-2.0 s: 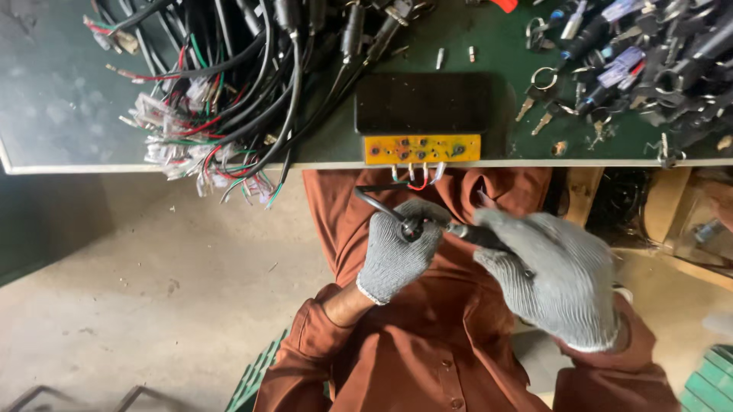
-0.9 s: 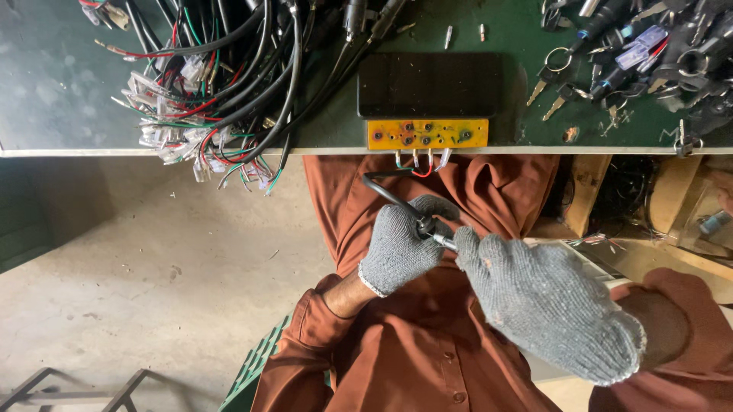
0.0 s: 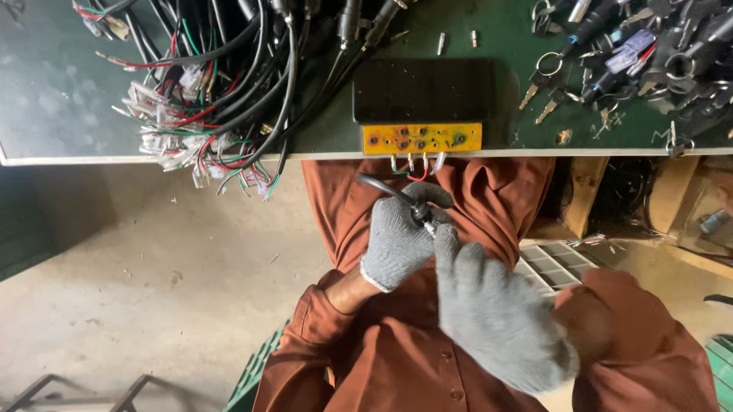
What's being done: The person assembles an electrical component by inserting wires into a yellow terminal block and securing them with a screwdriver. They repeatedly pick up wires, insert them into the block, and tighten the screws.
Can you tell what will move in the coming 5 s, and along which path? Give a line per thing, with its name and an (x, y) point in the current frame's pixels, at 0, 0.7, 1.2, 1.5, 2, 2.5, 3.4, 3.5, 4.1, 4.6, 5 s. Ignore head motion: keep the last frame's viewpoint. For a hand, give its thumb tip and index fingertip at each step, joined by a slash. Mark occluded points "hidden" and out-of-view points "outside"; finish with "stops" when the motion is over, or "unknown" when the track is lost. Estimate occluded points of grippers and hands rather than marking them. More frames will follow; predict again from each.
black ignition switch with cable: (420, 213) (404, 228) (413, 239) (416, 237) (418, 242) (425, 245) (425, 250) (425, 251) (425, 247) (428, 244) (432, 245)
dark socket screwdriver: (444, 250) (471, 233) (462, 246) (460, 240) (460, 241) (467, 243) (467, 239) (467, 239) (539, 216) (475, 241) (481, 255)
left hand: (449, 222)/(447, 208) (437, 226)/(437, 190) (433, 240)/(447, 218) (435, 237)/(444, 215) (443, 244)/(446, 222) (444, 251)/(448, 229) (442, 270)/(453, 237) (440, 270)/(451, 234) (446, 270)/(449, 255) (449, 262)/(446, 248) (457, 257)/(450, 244)
right hand: (509, 274)/(540, 257) (460, 228)/(448, 217) (470, 253)/(456, 234) (479, 240)/(453, 221) (476, 237)/(451, 219) (475, 240)/(455, 221) (468, 240)/(457, 234) (465, 240)/(454, 234) (509, 212)/(531, 194) (499, 242)/(473, 229) (489, 262)/(471, 248)

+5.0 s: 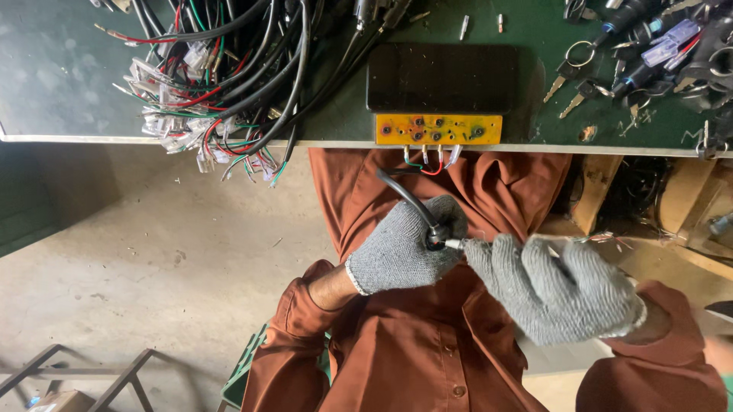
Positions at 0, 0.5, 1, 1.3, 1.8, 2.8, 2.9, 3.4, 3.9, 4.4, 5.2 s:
black ignition switch with cable: (436, 237) (436, 242) (435, 240) (438, 238) (440, 236) (432, 250) (431, 245) (426, 235) (419, 248) (433, 252) (438, 240)
dark socket screwdriver: (487, 251) (488, 248) (487, 252) (498, 263) (514, 274) (480, 240) (480, 236) (559, 231) (457, 259) stops
left hand: (461, 251)/(455, 237) (454, 258)/(456, 233) (455, 257)/(445, 244) (452, 253)/(449, 238) (445, 249)/(435, 240) (447, 277)/(449, 270) (446, 267)/(452, 258) (450, 256)/(441, 245) (461, 264)/(464, 207) (392, 114)/(377, 95) (444, 243)/(445, 213)
right hand: (494, 258)/(477, 243) (493, 256)/(477, 233) (505, 258)/(486, 241) (494, 267)/(475, 252) (537, 288)/(519, 276) (505, 271)/(484, 272) (509, 267)/(488, 268) (527, 240)/(561, 197) (440, 254)/(426, 242) (468, 250)/(449, 241) (444, 248)/(447, 236)

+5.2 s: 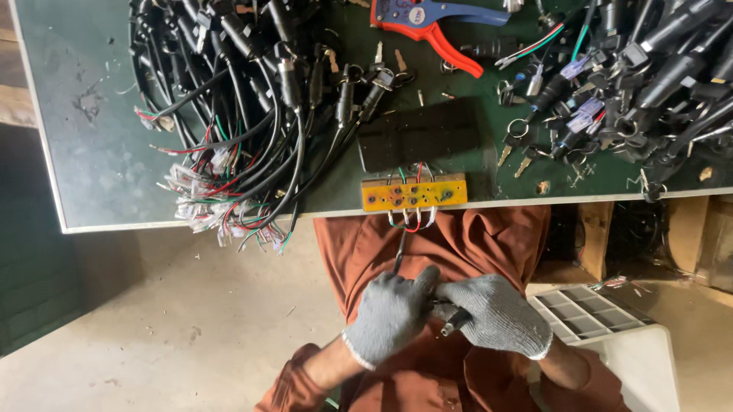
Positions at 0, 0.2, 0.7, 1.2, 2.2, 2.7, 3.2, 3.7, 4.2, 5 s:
black ignition switch with cable: (433, 302) (436, 295) (434, 295) (430, 293) (250, 83) hidden hidden hidden (240, 60) (240, 60)
dark socket screwdriver: (457, 319) (465, 289) (480, 307) (515, 283) (405, 109) (438, 87) stops
yellow terminal block: (413, 193) (413, 193) (413, 193) (413, 193) (413, 193) (394, 200) (414, 196) stops
black ignition switch with cable: hidden hidden hidden hidden hidden hidden hidden outside (425, 254) (428, 248)
left hand: (438, 304)/(435, 276) (430, 295)/(426, 282) (420, 298)/(438, 262) (401, 302)/(416, 265) (280, 84)/(252, 58) (355, 183)/(369, 154) (304, 116)/(258, 75) (317, 93)/(261, 44) (421, 253)/(423, 240) (420, 227)/(415, 232)
right hand: (439, 309)/(441, 297) (437, 289)/(441, 306) (464, 283)/(470, 285) (476, 274)/(476, 270) (404, 113)/(389, 73) (394, 186)/(385, 170) (460, 92)/(463, 62) outside (411, 252)/(401, 213) (434, 225)/(434, 238)

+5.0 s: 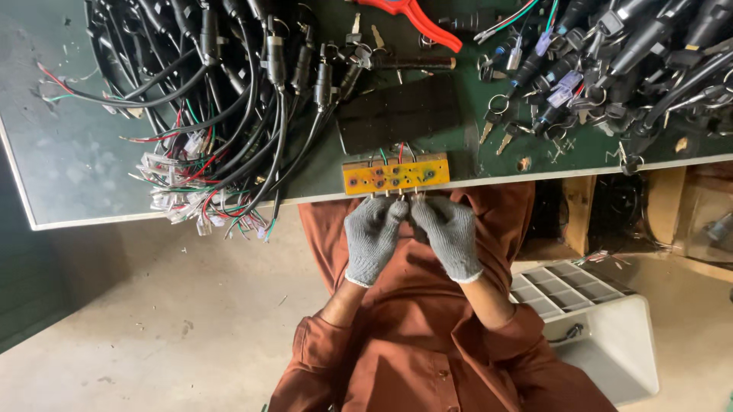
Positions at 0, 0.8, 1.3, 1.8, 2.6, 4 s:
black ignition switch with cable: (412, 227) (410, 221) (428, 226) (402, 220) (400, 224) (365, 212)
left hand: (403, 206)/(399, 212) (394, 198)/(392, 205) (412, 227)/(416, 200) (379, 204)/(385, 213) (379, 205)/(380, 214) (395, 209)/(385, 199)
right hand: (418, 204)/(418, 217) (419, 201)/(417, 203) (475, 185)/(423, 182) (408, 200)/(407, 200) (408, 202)/(413, 210) (444, 234)/(443, 220)

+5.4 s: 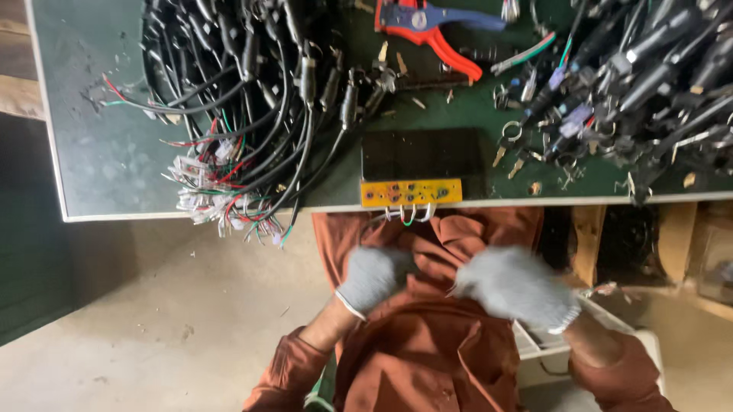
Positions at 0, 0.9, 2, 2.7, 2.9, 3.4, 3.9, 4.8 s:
black ignition switch with cable: (403, 268) (422, 264) (345, 64) stops
black ignition switch with cable: hidden hidden hidden (422, 247) (434, 237) (427, 249) (428, 239) (428, 239)
left hand: (407, 265)/(407, 267) (421, 262)/(414, 261) (345, 149)/(313, 115) (417, 261)/(417, 249) (423, 238)/(421, 226) (414, 219)/(409, 227) (417, 215)/(412, 223) (396, 218)/(398, 225)
right hand: (466, 288)/(455, 288) (433, 259)/(443, 263) outside/(553, 16) (411, 233)/(403, 220) (437, 234)/(431, 216) (429, 228)/(428, 229) (431, 218)/(432, 223) (431, 219)/(429, 225)

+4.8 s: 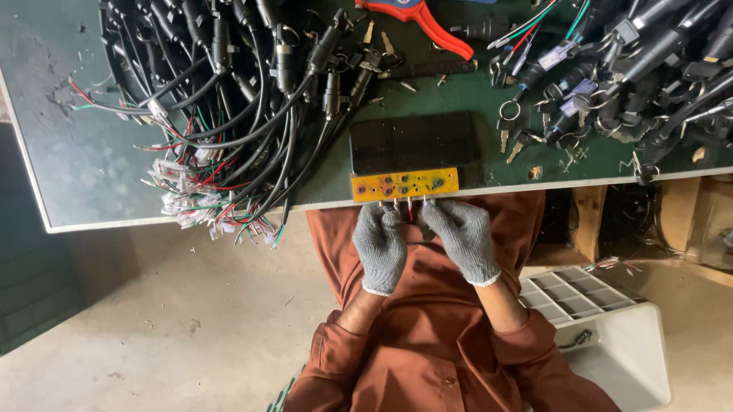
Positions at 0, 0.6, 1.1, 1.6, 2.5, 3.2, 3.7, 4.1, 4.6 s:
black ignition switch with cable: (425, 230) (425, 227) (417, 236) (402, 238) (406, 233) (423, 233) (421, 233) (421, 220) (425, 220)
left hand: (390, 209)/(393, 216) (392, 211)/(392, 208) (391, 207)/(386, 205) (374, 214)/(375, 211) (383, 209)/(384, 211) (405, 214)/(385, 214) (402, 212)/(385, 218) (399, 204)/(386, 205) (401, 205)/(386, 210)
right hand: (426, 209)/(425, 215) (427, 205)/(423, 211) (407, 213)/(410, 214) (393, 218)/(397, 220) (399, 218)/(403, 218) (428, 209)/(425, 218) (425, 210)/(424, 209) (424, 196)/(420, 202) (434, 195)/(427, 199)

